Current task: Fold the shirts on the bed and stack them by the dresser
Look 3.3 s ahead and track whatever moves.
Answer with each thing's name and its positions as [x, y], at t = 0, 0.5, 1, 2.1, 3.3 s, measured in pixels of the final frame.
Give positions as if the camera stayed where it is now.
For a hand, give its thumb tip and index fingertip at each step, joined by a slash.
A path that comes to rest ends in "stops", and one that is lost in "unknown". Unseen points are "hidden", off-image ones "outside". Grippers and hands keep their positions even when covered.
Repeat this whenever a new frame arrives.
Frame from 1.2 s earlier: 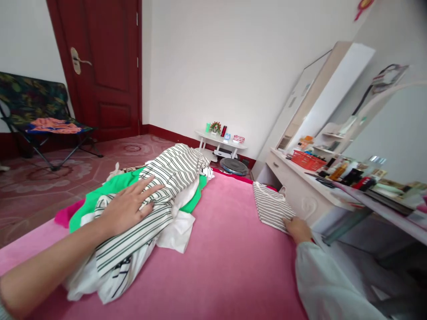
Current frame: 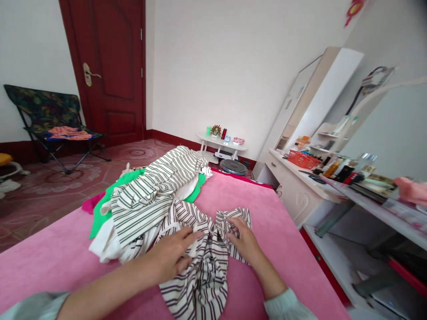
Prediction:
brown-striped T-shirt: [204, 253] [229, 230] [219, 243] [242, 233] [239, 235]
white shirt with black print: [127, 246] [127, 246] [127, 246] [172, 187] [176, 185]
left hand: [187, 259]/[203, 235] [167, 206]/[168, 202] unknown
right hand: [230, 230]/[228, 222] [330, 218]/[333, 222] [249, 233]/[249, 232] [238, 230]/[238, 223] [239, 227]/[239, 222]

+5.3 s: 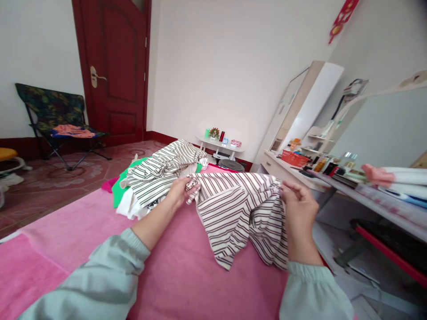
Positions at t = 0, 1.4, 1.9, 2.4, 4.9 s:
brown-striped T-shirt: [237, 209] [236, 206] [246, 202] [252, 207] [241, 209]
right hand: [281, 189]/[285, 183] [248, 203]/[244, 199] [286, 191]/[289, 189] [301, 182]/[307, 173] [240, 216]/[241, 211]

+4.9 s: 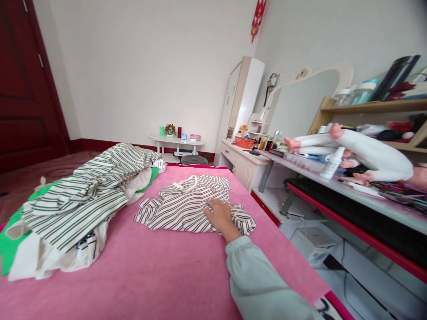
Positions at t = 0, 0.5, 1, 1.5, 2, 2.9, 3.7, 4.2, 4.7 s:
brown-striped T-shirt: [190, 206] [190, 206] [190, 206] [197, 206] [200, 206] [198, 219] [180, 217] [185, 212] [195, 211]
right hand: [205, 209]/[206, 203] [205, 208]/[206, 203] [206, 208]/[206, 203] [206, 206]/[206, 203] [201, 207]/[200, 204] [228, 189]/[222, 182] [190, 223]/[197, 230] [194, 216]/[195, 218] unknown

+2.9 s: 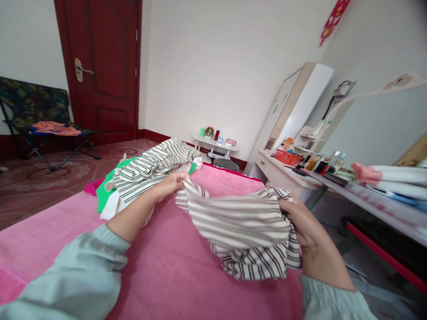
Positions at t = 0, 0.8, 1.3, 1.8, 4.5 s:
brown-striped T-shirt: [244, 227] [218, 217] [224, 214] [235, 217] [216, 257]
right hand: [269, 205]/[263, 196] [220, 225]/[226, 235] [225, 220]/[225, 223] unknown

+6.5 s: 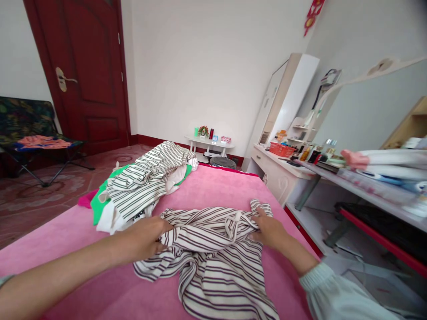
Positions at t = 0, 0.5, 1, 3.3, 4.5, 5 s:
brown-striped T-shirt: [213, 252] [241, 265] [229, 225] hidden hidden [224, 229]
left hand: [166, 245]/[170, 241] [216, 274]/[233, 268] [193, 169]/[193, 168] [225, 215]/[222, 203] [225, 215]/[222, 203] unknown

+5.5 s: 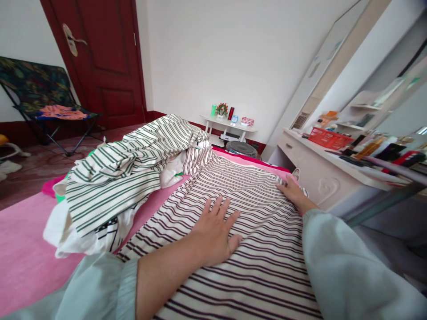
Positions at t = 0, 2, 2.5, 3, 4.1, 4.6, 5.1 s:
brown-striped T-shirt: [234, 229] hidden [232, 247] [232, 247] [232, 247] [222, 240] [223, 239]

